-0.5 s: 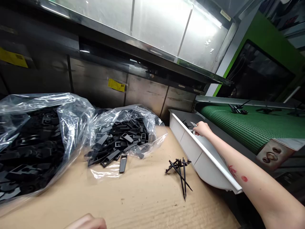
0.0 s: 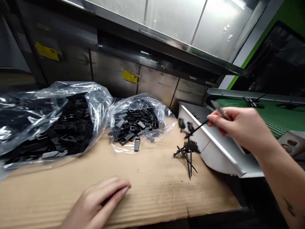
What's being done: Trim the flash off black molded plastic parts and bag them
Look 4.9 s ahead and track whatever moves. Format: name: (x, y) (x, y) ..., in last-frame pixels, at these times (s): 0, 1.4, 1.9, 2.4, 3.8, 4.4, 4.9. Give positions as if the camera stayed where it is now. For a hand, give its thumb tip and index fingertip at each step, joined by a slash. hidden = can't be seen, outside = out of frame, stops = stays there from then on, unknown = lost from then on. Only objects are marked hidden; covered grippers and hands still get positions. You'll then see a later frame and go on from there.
craft knife with white handle: (228, 121) (207, 186) (181, 203) (166, 211) outside (178, 188) (176, 212)
black plastic sprue runner: (195, 130) (182, 167) (182, 172) stops
chunky black plastic part: hidden (147, 190) (147, 199) (157, 200) (155, 195) (157, 207) (157, 207)
left hand: (125, 196)/(127, 191) (149, 194)/(150, 169) (142, 202)/(147, 200) (154, 200)/(162, 194) (154, 199)/(159, 193) (154, 210)/(162, 199) (151, 211)/(162, 198)
right hand: (206, 118)/(209, 125) (199, 150)/(199, 155) (181, 212)/(175, 195) (171, 222)/(162, 212) (166, 222)/outside (173, 194)/(172, 197) (170, 216)/(166, 219)

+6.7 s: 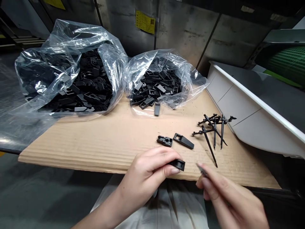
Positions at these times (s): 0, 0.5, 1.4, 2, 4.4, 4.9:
craft knife with white handle: (202, 170) (190, 173) (190, 172) (204, 189) (205, 170) (200, 166)
chunky black plastic part: (178, 164) (178, 167) (179, 172) (180, 165) (181, 163) (184, 162)
left hand: (175, 168)/(184, 166) (177, 169)/(183, 174) (169, 170)/(184, 169) (175, 168)/(185, 165) (180, 166)/(183, 161) (181, 155)/(182, 168)
right hand: (206, 185)/(198, 169) (193, 183)/(184, 170) (195, 178)/(190, 188) (200, 195)/(193, 196) (187, 161)/(183, 164) (211, 175)/(203, 165)

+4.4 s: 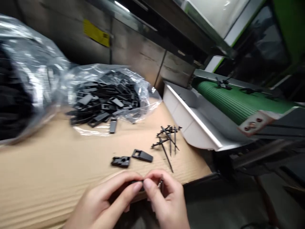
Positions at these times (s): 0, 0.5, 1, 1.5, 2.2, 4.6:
craft knife with white handle: (161, 184) (158, 181) (155, 184) (149, 198) (162, 205) (157, 170)
chunky black plastic part: (121, 162) (121, 162) (121, 162) (121, 162) (121, 162) (142, 168)
left hand: (137, 190)/(140, 183) (138, 176)/(139, 192) (139, 179)/(142, 189) (141, 183)/(141, 191) (140, 176)/(135, 201) (144, 173)/(151, 166)
right hand: (144, 181)/(141, 186) (166, 187)/(160, 180) (166, 187)/(158, 182) (158, 203)/(155, 210) (155, 190)/(150, 192) (160, 175)/(152, 168)

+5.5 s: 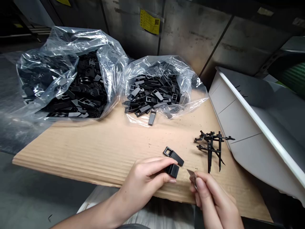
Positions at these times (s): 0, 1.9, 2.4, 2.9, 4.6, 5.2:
craft knife with white handle: (193, 177) (181, 178) (193, 203) (184, 186) (206, 195) (186, 184)
chunky black plastic part: (173, 170) (171, 171) (173, 177) (172, 175) (173, 177) (176, 183)
left hand: (171, 175)/(180, 168) (174, 176)/(182, 175) (175, 180)/(185, 181) (174, 178)/(182, 177) (170, 177)/(182, 178) (168, 179)/(183, 180)
right hand: (199, 183)/(190, 181) (184, 185)/(177, 180) (193, 193)/(185, 207) (184, 194)/(177, 182) (204, 204)/(191, 186) (188, 192)/(183, 206)

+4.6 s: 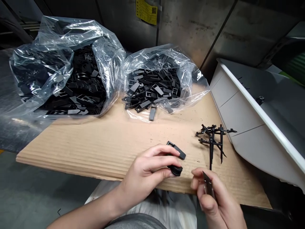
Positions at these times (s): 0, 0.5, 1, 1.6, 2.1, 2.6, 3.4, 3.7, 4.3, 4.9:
craft knife with white handle: (208, 186) (188, 176) (185, 217) (211, 190) (202, 185) (193, 179) (189, 170) (189, 175) (199, 202) (207, 184)
chunky black plastic part: (175, 169) (178, 175) (180, 179) (177, 178) (140, 151) (177, 175) stops
left hand: (172, 170)/(183, 170) (171, 172)/(185, 172) (174, 177)/(187, 179) (180, 188)/(189, 181) (144, 159)/(145, 134) (179, 178)/(188, 177) (178, 178)/(187, 176) (176, 177)/(186, 178) (176, 178)/(186, 179) (179, 182)/(183, 183)
right hand: (206, 194)/(193, 177) (190, 183)/(185, 197) (189, 207)/outside (194, 181)/(190, 183) unknown

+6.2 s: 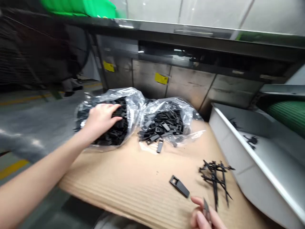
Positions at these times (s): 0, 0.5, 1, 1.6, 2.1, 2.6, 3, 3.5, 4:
craft knife with white handle: hidden hidden outside (202, 207) (185, 211) (188, 213) (200, 213) (195, 204) (187, 217)
flat black plastic lever with square hole: (180, 186) (189, 193) (177, 196) (181, 206) (177, 201) (176, 201) (174, 205) (174, 206) (169, 194)
left hand: (126, 117)/(127, 110) (190, 192)/(189, 194) (175, 217)/(177, 218) (176, 208)/(185, 211) (173, 204)/(180, 204) (171, 205)/(179, 206) (167, 210)/(177, 206) (169, 208)/(178, 204) (165, 186)/(170, 183)

